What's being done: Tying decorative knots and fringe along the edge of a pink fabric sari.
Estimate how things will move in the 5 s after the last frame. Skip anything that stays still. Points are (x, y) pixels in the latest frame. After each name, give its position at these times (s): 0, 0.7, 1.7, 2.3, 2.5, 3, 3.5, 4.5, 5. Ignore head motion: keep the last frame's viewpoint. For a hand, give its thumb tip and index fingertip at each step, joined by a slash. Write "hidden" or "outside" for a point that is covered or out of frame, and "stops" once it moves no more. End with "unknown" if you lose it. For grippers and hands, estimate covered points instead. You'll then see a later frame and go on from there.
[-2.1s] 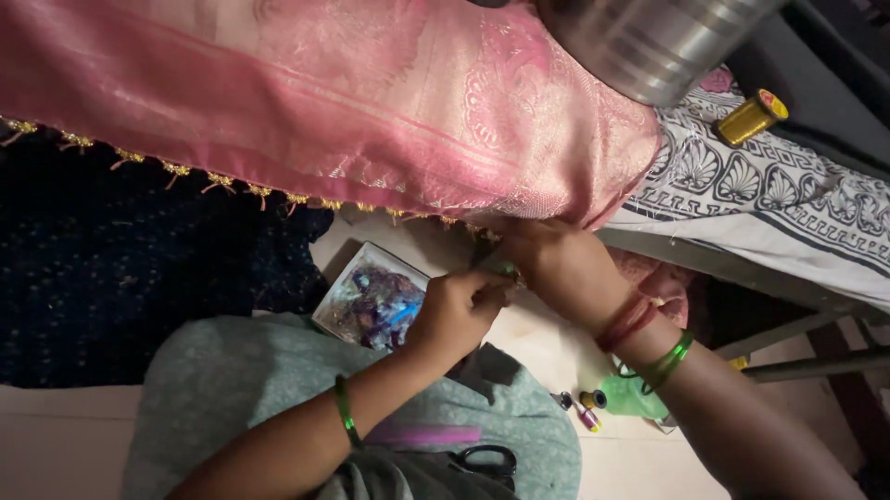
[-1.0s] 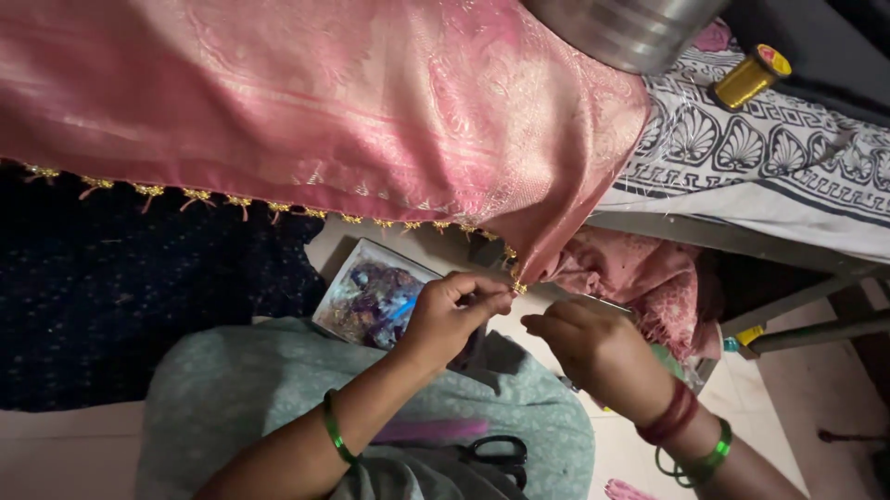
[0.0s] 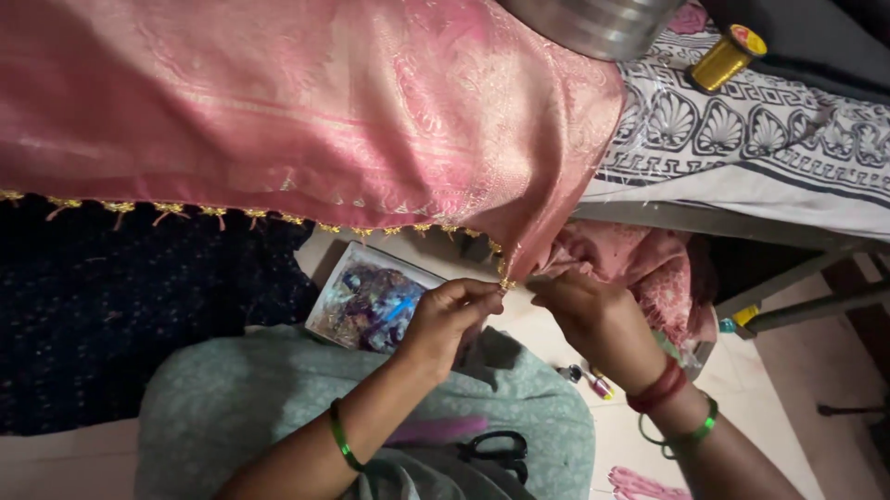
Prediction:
pink sari with gold beaded edge: (327, 111) (332, 110) (345, 124) (344, 127) (340, 126) (335, 131) (329, 124) (326, 130) (345, 133)
pink thread bundle: (470, 344) hidden (486, 349) (487, 324) (477, 324) (473, 345) (480, 325) (462, 342) (438, 344)
left hand: (493, 300)/(495, 297) (504, 298)/(499, 290) (510, 314)/(499, 307) (484, 283)/(495, 290) (461, 293)/(462, 313) (400, 406)/(394, 402) (492, 289)/(492, 298) (399, 460)/(394, 475) (311, 492)/(307, 474)
right hand: (543, 311)/(533, 298) (526, 278)/(510, 263) (518, 304)/(517, 309) (515, 308)/(516, 311) (517, 308)/(519, 312) (519, 305)/(518, 310) (517, 310)/(516, 312) (512, 305)/(510, 308) (520, 298)/(520, 301)

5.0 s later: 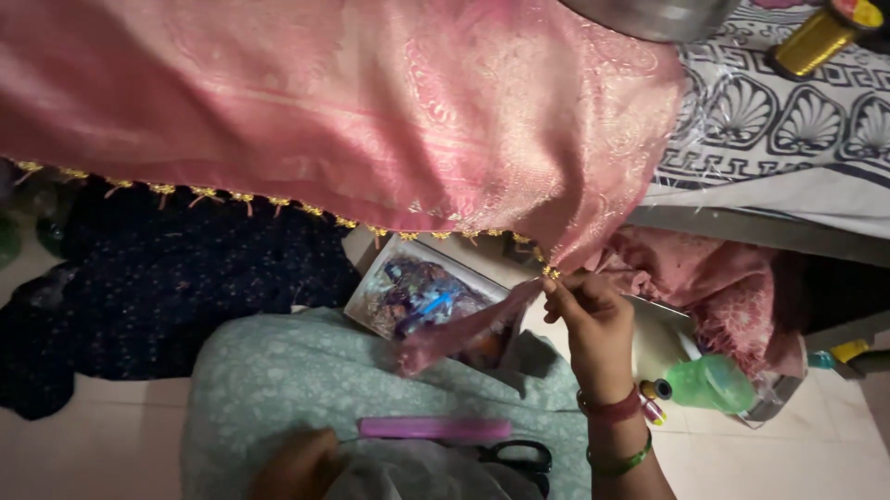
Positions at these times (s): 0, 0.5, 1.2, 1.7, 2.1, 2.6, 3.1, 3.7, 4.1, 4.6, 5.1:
pink sari with gold beaded edge: (369, 108) (343, 103) (357, 102) (358, 101) (372, 96) (351, 97) (342, 71) (337, 80) (349, 80) (364, 87) (377, 100)
pink thread bundle: (459, 331) (503, 316) (508, 322) (515, 339) (517, 347) (509, 352) (507, 341) (513, 348) (531, 336) (530, 346) (530, 346)
left hand: (340, 459)/(337, 442) (489, 312)/(489, 285) (518, 297)/(515, 295) (529, 325)/(524, 321) (524, 334)/(518, 328) (530, 329)/(531, 322) (524, 318)/(518, 315) (528, 322)/(524, 314) (525, 325)/(529, 309) (522, 339)/(527, 332) (536, 340)/(544, 320)
right hand: (551, 288)/(551, 291) (540, 302)/(539, 306) (545, 309)/(546, 312) (562, 317)/(565, 309) (570, 321)/(572, 308) (564, 363)/(555, 340) (552, 325)/(547, 293) (550, 326)/(549, 301) (546, 333)/(545, 303) (570, 298)/(564, 288) (545, 329)/(546, 324)

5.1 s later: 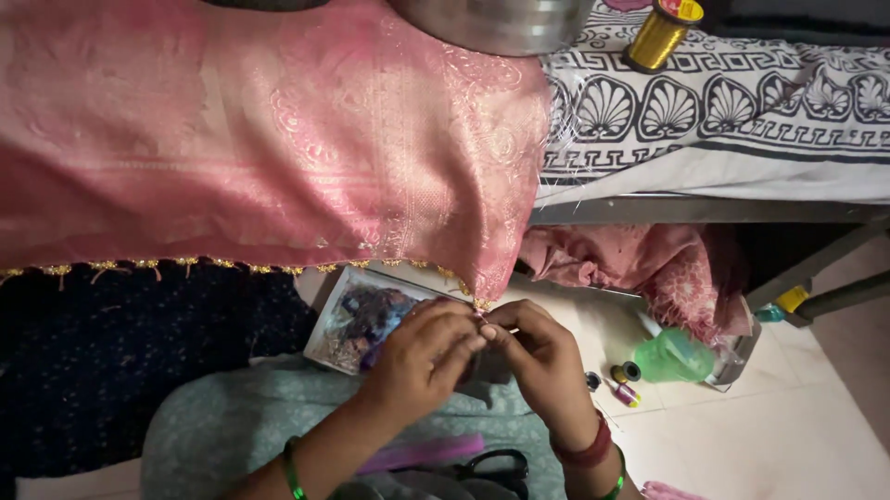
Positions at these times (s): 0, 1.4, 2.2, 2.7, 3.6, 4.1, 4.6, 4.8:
pink sari with gold beaded edge: (278, 136) (297, 156) (282, 171) (290, 170) (254, 173) (264, 191) (251, 177) (238, 182)
pink thread bundle: (473, 354) (465, 357) (451, 340) (462, 345) (450, 337) (460, 304) (455, 294) (455, 297)
black-handled scissors: (481, 469) (481, 469) (481, 469) (481, 469) (481, 469) outside (574, 498) (557, 414)
left hand: (476, 347)/(479, 326) (477, 334)/(477, 326) (469, 327)/(459, 316) (474, 329)/(462, 324) (463, 339)/(464, 338) (466, 319)/(460, 316) (449, 293)/(442, 296) (446, 299)/(443, 298)
right hand: (487, 334)/(488, 329) (506, 342)/(497, 321) (489, 329)/(481, 309) (504, 333)/(508, 328) (462, 368)/(466, 368) outside outside (569, 496)/(583, 481)

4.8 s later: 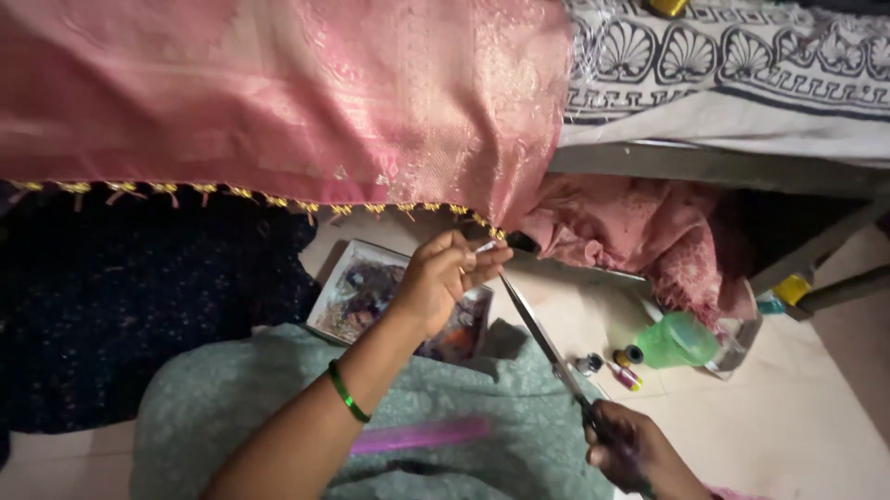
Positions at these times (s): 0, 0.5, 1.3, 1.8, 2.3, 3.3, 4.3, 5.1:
pink sari with gold beaded edge: (299, 94) (285, 73) (303, 71) (292, 71) (307, 105) (307, 105) (307, 105) (313, 96)
pink thread bundle: (480, 253) (470, 254) (491, 251) (484, 255) (422, 339) (376, 386) (596, 310) (477, 310)
black-handled scissors: (570, 382) (573, 357) (579, 279) (560, 274) (585, 384) (517, 443) stops
left hand: (470, 255)/(468, 253) (475, 236)/(475, 231) (490, 250)/(500, 259) (485, 256)/(496, 263) (425, 333)/(431, 345) (259, 414)/(279, 422) (409, 335)/(409, 332) (488, 262)/(490, 257)
right hand: (582, 461)/(595, 450) (587, 422)/(612, 410) (587, 346)/(605, 300) (562, 335)/(593, 299) (595, 425)/(598, 401) (469, 323)/(460, 310) (734, 273)/(712, 256) (516, 287)/(517, 276)

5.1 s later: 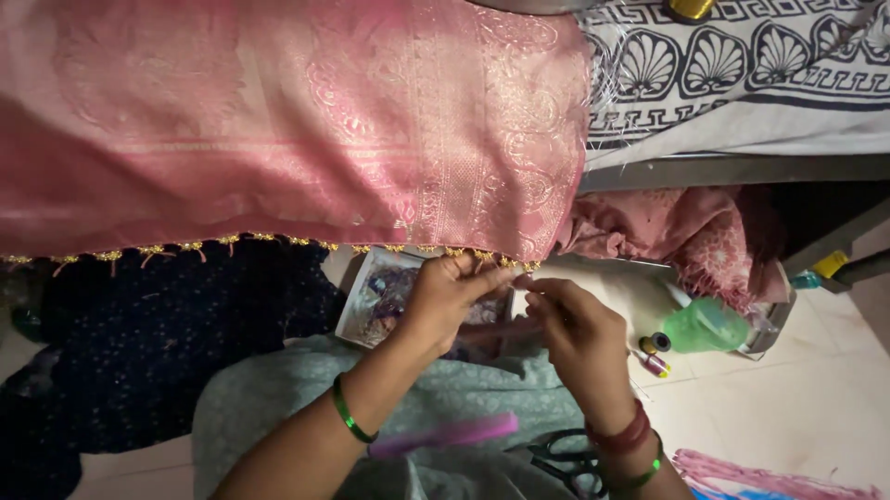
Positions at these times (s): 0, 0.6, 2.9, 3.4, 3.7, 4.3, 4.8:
pink sari with gold beaded edge: (299, 122) (277, 129) (310, 112) (296, 120) (289, 128) (298, 122) (302, 117)
pink thread bundle: (494, 329) (494, 323) hidden (492, 307) (496, 308) (506, 310) (499, 299)
left hand: (503, 274)/(504, 269) (496, 297)/(499, 289) (493, 286)/(489, 286) (471, 303)/(483, 290) (461, 294)/(484, 278) (474, 292)/(490, 277) (481, 297)/(479, 295)

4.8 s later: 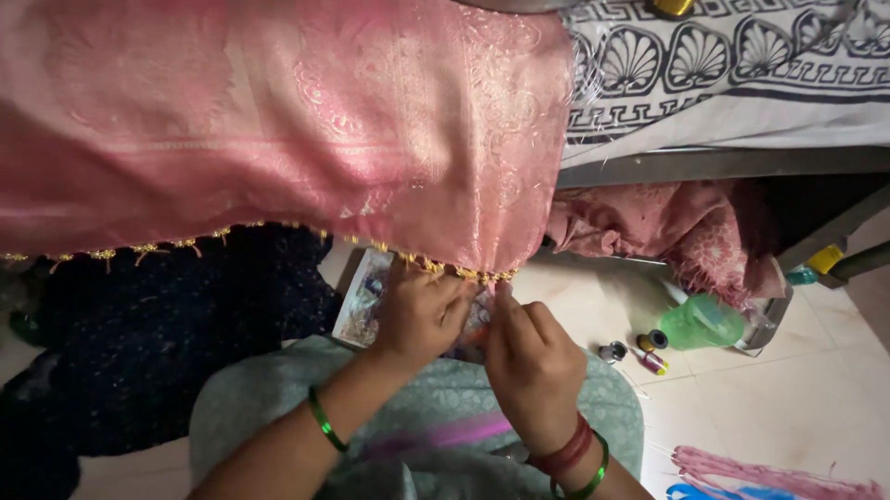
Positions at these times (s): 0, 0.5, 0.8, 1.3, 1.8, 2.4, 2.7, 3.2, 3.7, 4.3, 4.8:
pink sari with gold beaded edge: (292, 117) (294, 125) (291, 127) (295, 122) (299, 119) (297, 116) (297, 119) (287, 112) (289, 109) (294, 108) (336, 191)
pink thread bundle: (489, 294) (483, 294) (481, 300) (495, 299) (499, 307) (464, 335) (468, 354) (470, 310) (472, 309) (491, 312) (496, 324)
left hand: (473, 292)/(471, 291) (471, 296)/(472, 287) (467, 295)/(468, 290) (471, 313)/(475, 294) (491, 285)/(500, 286) (476, 291)/(484, 299) (476, 293)/(486, 299) (471, 292)/(481, 300) (475, 312)/(490, 303) (499, 288)/(504, 294) (495, 274)/(509, 271)
right hand: (498, 312)/(499, 287) (489, 315)/(489, 298) (492, 336)/(487, 315) (492, 316)/(496, 308) (499, 331)/(502, 319) (455, 381)/(466, 373) (522, 312)/(522, 298) (494, 307)/(486, 311) (497, 284)/(480, 294) (507, 297)/(488, 301) (496, 344)/(491, 343)

